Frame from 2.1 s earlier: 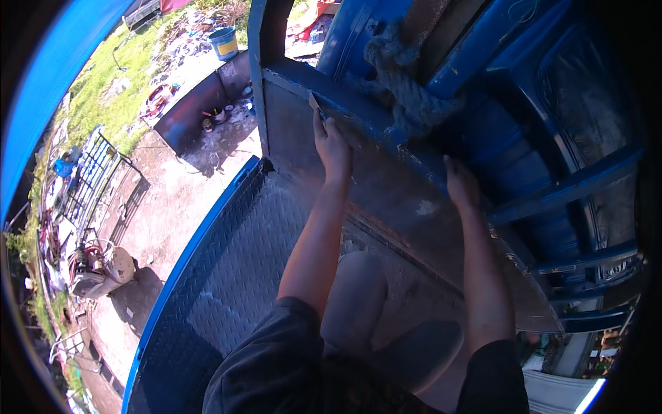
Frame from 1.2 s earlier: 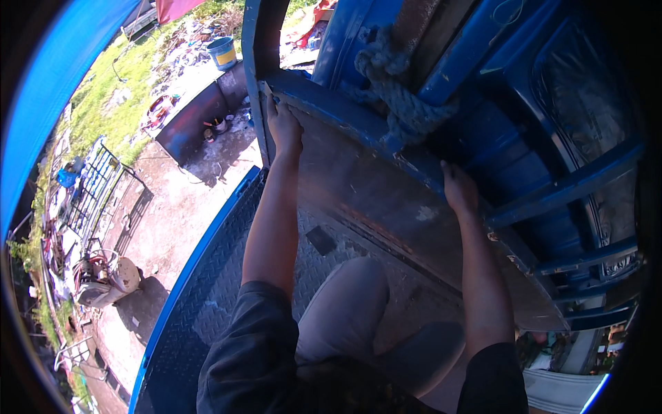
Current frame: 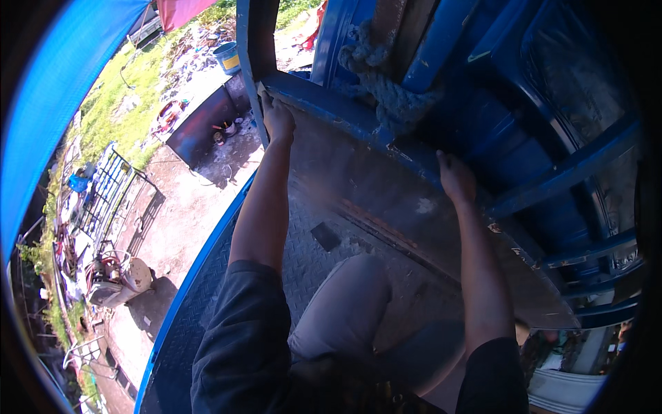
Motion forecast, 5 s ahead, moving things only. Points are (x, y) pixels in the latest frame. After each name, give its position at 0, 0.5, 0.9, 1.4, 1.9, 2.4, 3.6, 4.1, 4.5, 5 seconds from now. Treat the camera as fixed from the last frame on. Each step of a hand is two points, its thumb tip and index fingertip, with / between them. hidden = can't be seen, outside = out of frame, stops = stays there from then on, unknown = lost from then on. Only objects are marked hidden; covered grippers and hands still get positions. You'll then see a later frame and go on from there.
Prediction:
putty knife with green-yellow handle: (264, 94) (336, 209) (335, 318) (312, 220) (283, 213) (219, 144) (252, 108) (252, 106) (248, 111) (241, 110)
left hand: (276, 100)/(267, 92) (343, 216)/(348, 214) (330, 301)/(326, 304) (310, 261)/(309, 265) (272, 245)/(252, 208) (263, 192)/(246, 190) (256, 246)/(255, 246) (254, 245)/(253, 245) (254, 243)/(253, 244) (254, 239)/(253, 242)
right hand: (441, 153)/(445, 166) (442, 160)/(446, 166) (393, 265)/(384, 242) (316, 242)/(326, 236) (283, 212)/(292, 209) (207, 141)/(220, 153) (229, 126)/(240, 123) (229, 122)/(243, 117) (222, 117)/(230, 117) (221, 123)/(231, 121)

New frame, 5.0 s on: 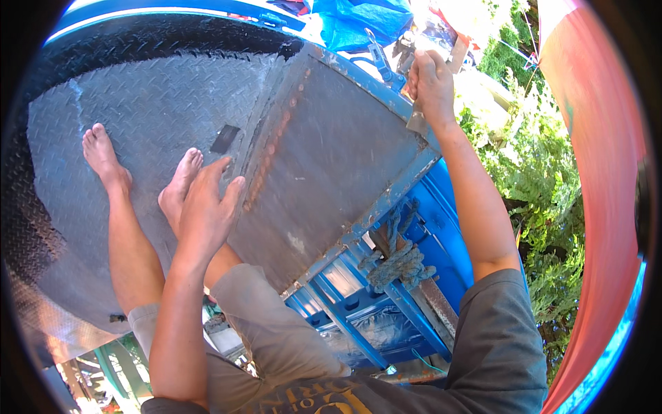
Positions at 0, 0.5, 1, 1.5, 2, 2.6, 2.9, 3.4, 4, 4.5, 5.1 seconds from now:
putty knife with green-yellow handle: (416, 114) hidden hidden hidden hidden (415, 125) (417, 113) (404, 130) (344, 206) (306, 177) (262, 145)
dark sandpaper sheet: (224, 139) (224, 139) (224, 139) (224, 139) (224, 139) (224, 139) (224, 139) (224, 139) (224, 139) (224, 139) (245, 162)
left hand: (232, 182)/(219, 161) (225, 183)/(218, 161) (220, 184)/(216, 158) (227, 182)/(221, 161) (223, 180)/(215, 159) (220, 179)/(214, 157) (221, 178)/(214, 157) (221, 182)/(214, 161) (228, 183)/(217, 161) (234, 190)/(226, 169) (242, 210)/(233, 188)
right hand: (409, 60)/(404, 71) (330, 115)/(332, 116) (333, 117)/(334, 117) (353, 101)/(355, 104) (407, 62)/(408, 70) (414, 84)/(416, 82) (419, 94)/(425, 80) (407, 120)/(414, 112) (343, 200)/(347, 192) (273, 170)/(274, 162) (224, 142)/(233, 132)

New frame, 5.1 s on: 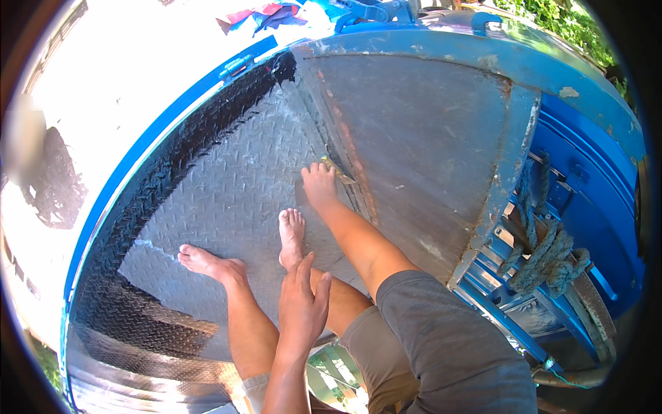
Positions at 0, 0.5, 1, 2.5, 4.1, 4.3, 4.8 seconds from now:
dark sandpaper sheet: (317, 223) (347, 254) (542, 377) hidden hidden hidden outside
left hand: (324, 277)/(308, 257) (350, 292)/(318, 262) (513, 369)/(497, 327) unknown
right hand: (306, 185)/(308, 171) (355, 250)/(357, 236) (497, 397)/(488, 368) outside outside outside outside/(544, 409)

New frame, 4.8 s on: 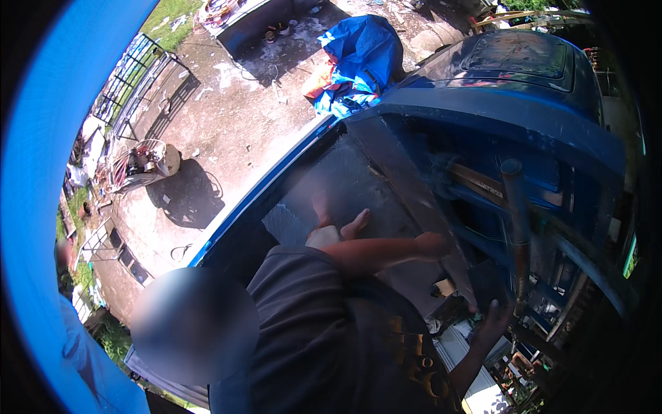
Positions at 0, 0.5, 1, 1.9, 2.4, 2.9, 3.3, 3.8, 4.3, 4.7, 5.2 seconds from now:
dark sandpaper sheet: (489, 285) (522, 259) (472, 187) (495, 112) (423, 89) (448, 100) (505, 111) (519, 120) (596, 148) (489, 114) (439, 107)
left hand: (442, 263)/(450, 251) (503, 289)/(512, 263) (471, 205)/(471, 171) (480, 117)/(483, 101) (437, 102)/(435, 92) (447, 113)/(448, 98) (503, 131)/(508, 104) (521, 149)/(529, 115) (587, 165)/(595, 130) (499, 137)/(499, 106) (458, 122)/(442, 96)
right hand: (497, 301)/(504, 292) (540, 261)/(543, 252) (613, 247)/(623, 227) (637, 226)/(627, 198) unknown

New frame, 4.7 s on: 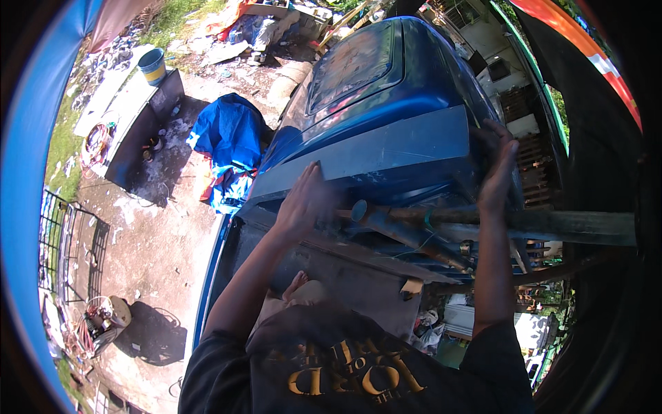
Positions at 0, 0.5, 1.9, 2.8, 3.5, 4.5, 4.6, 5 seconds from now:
dark sandpaper sheet: (316, 178) (281, 189) (255, 203) (260, 202) (331, 190) (318, 182) (285, 194) (305, 203)
left hand: (332, 193)/(323, 161) (301, 193)/(279, 177) (251, 196)/(253, 197) (256, 196)/(255, 198) (336, 194)/(305, 182) (327, 188)/(297, 178) (310, 193)/(283, 182) (329, 203)/(306, 177)
right hand: (515, 141)/(486, 120) (513, 138)/(490, 120) (521, 134)/(496, 110) (533, 131)/(510, 117) (525, 124)/(507, 104) (505, 126)/(486, 105) (504, 126)/(481, 104) (487, 130)/(469, 109)

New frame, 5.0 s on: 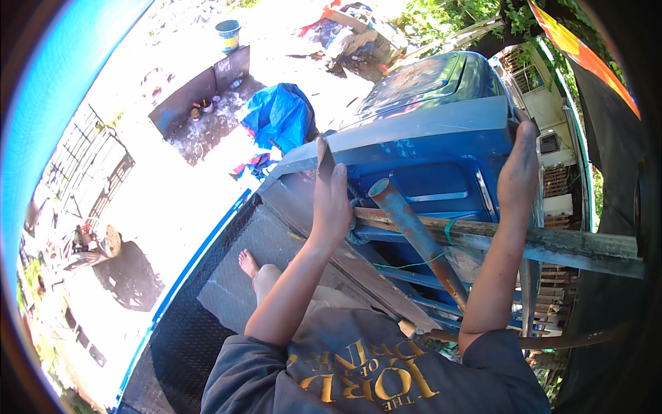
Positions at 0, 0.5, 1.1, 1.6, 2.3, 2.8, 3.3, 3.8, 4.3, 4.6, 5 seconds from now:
dark sandpaper sheet: (326, 161) (487, 171) (482, 189) (512, 196) (509, 202) (498, 210) (495, 275) (486, 325) (552, 235) hidden hidden
left hand: (350, 167)/(335, 139) (480, 195)/(485, 152) (469, 216)/(492, 181) (501, 203)/(528, 194) (497, 208)/(523, 207) (487, 200)/(516, 208) (462, 257)/(506, 249) (365, 323)/(385, 304) outside outside outside
right hand: (528, 121)/(513, 110) (566, 149)/(532, 123) (466, 293)/(467, 266) (553, 247)/(559, 236) (546, 228)/(540, 220) (547, 229)/(540, 221) (532, 273)/(529, 261) (503, 318)/(500, 298) (553, 229)/(561, 223) (543, 228)/(549, 222) (566, 221)/(582, 222)

